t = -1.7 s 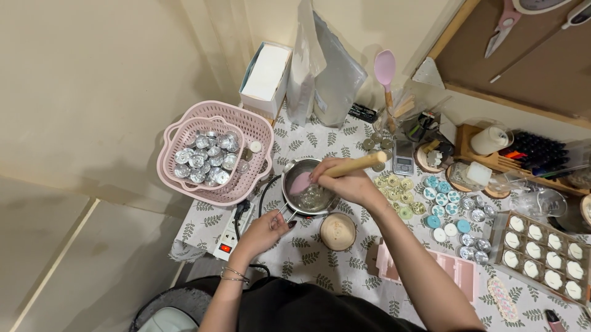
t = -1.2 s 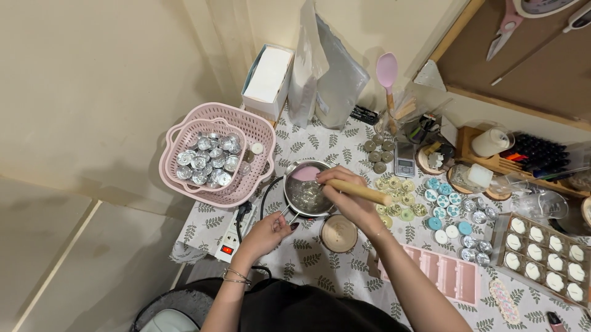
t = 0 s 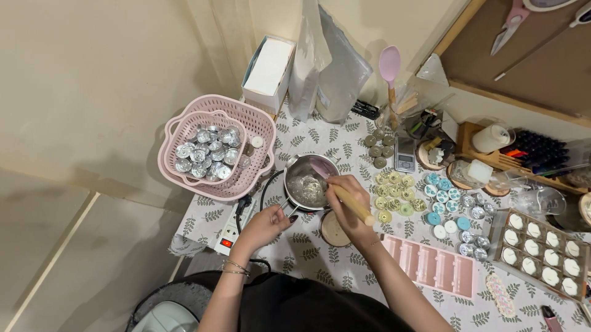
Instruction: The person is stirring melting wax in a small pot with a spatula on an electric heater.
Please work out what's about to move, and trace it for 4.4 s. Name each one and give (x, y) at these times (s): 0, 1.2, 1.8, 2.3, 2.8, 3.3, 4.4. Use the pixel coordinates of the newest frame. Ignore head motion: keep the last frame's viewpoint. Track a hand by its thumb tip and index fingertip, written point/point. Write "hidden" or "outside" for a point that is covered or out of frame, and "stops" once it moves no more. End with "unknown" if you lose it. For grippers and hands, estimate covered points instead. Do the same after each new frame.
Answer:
pink silicone spatula with wooden handle: (341, 192) (355, 174) (336, 166) (352, 159) (351, 156) (358, 164) (371, 183)
right hand: (328, 190)/(327, 183) (339, 175)/(333, 172) (323, 179)/(318, 179) (336, 173)/(332, 171) (339, 172)/(336, 171) (341, 178)/(343, 178) (350, 192)/(344, 188)

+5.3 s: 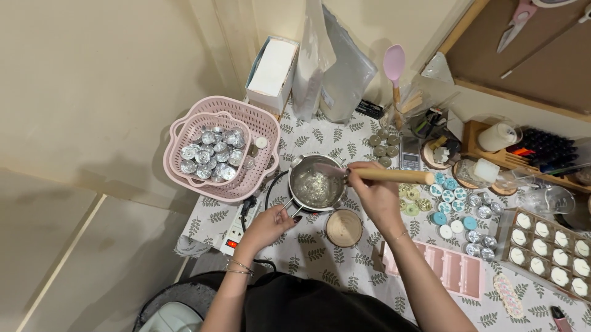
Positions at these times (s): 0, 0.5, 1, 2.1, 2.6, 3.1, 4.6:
pink silicone spatula with wooden handle: (373, 174) (359, 182) (346, 193) (356, 191) (360, 183) (376, 186) (334, 153)
right hand: (351, 173)/(350, 170) (338, 181)/(336, 175) (328, 191)/(325, 188) (341, 193)/(338, 187) (343, 184)/(340, 179) (355, 187)/(351, 183) (321, 168)/(319, 163)

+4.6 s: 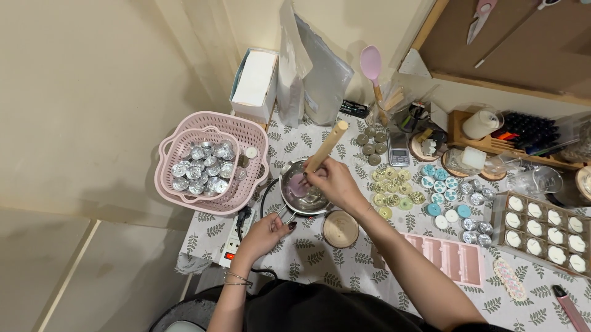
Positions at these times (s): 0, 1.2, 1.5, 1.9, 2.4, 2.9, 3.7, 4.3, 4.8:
pink silicone spatula with wooden handle: (319, 157) (341, 214) (346, 238) (361, 221) (366, 200) (362, 199) (381, 196) (361, 177) (347, 161)
right hand: (308, 173)/(306, 168) (330, 212)/(324, 206) (336, 238)/(328, 227) (345, 222)/(340, 218) (344, 199)/(340, 194) (342, 200)/(338, 194) (357, 192)/(353, 186) (341, 180)/(340, 178) (332, 166)/(333, 162)

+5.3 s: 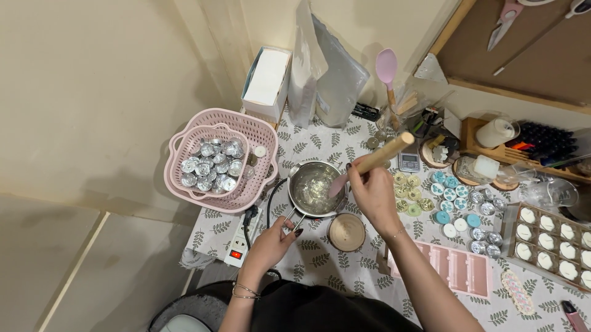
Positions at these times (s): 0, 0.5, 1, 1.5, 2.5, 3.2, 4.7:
pink silicone spatula with wooden handle: (368, 163) (337, 168) (341, 187) (375, 174) (328, 185) (352, 177) (337, 169)
right hand: (353, 169)/(353, 167) (325, 175)/(322, 170) (328, 194)/(322, 190) (366, 165)/(356, 176) (325, 197)/(316, 186) (351, 188)/(344, 180) (328, 177)/(324, 173)

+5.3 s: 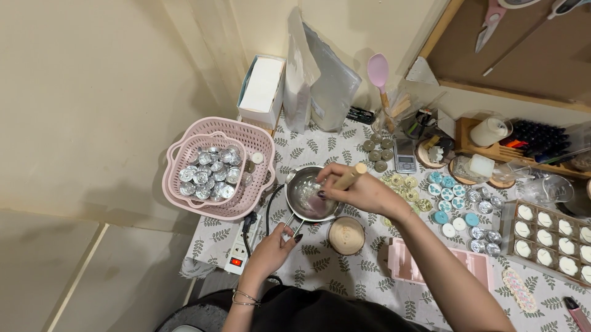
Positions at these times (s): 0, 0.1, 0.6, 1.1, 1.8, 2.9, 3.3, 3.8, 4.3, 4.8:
pink silicone spatula with wooden handle: (336, 187) (341, 189) (336, 169) (325, 181) (347, 182) (345, 193) (352, 186) (346, 176) (340, 188) (341, 179)
right hand: (325, 193)/(320, 185) (335, 194)/(326, 183) (327, 175)/(331, 169) (326, 192)/(314, 181) (335, 192)/(330, 180) (332, 199)/(325, 190) (348, 200)/(340, 192) (338, 189)/(337, 188) (327, 194)/(322, 180) (336, 193)/(338, 192)

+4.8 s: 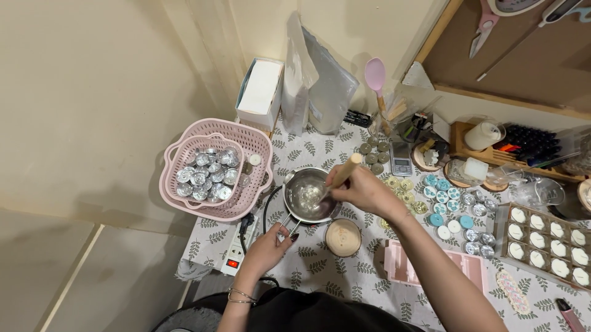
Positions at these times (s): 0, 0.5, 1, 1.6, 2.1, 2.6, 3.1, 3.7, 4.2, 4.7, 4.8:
pink silicone spatula with wooden handle: (338, 180) (318, 179) (339, 191) (340, 176) (326, 175) (317, 177) (334, 186) (322, 180) (344, 186) (329, 185) (334, 185)
right hand: (333, 193)/(335, 193) (317, 188)/(307, 174) (329, 197)/(327, 191) (330, 185)/(330, 185) (324, 188)/(315, 179) (310, 187)/(309, 178) (322, 196)/(316, 186) (313, 189)/(312, 179) (334, 198)/(333, 192) (323, 196)/(313, 184) (325, 196)/(313, 182)

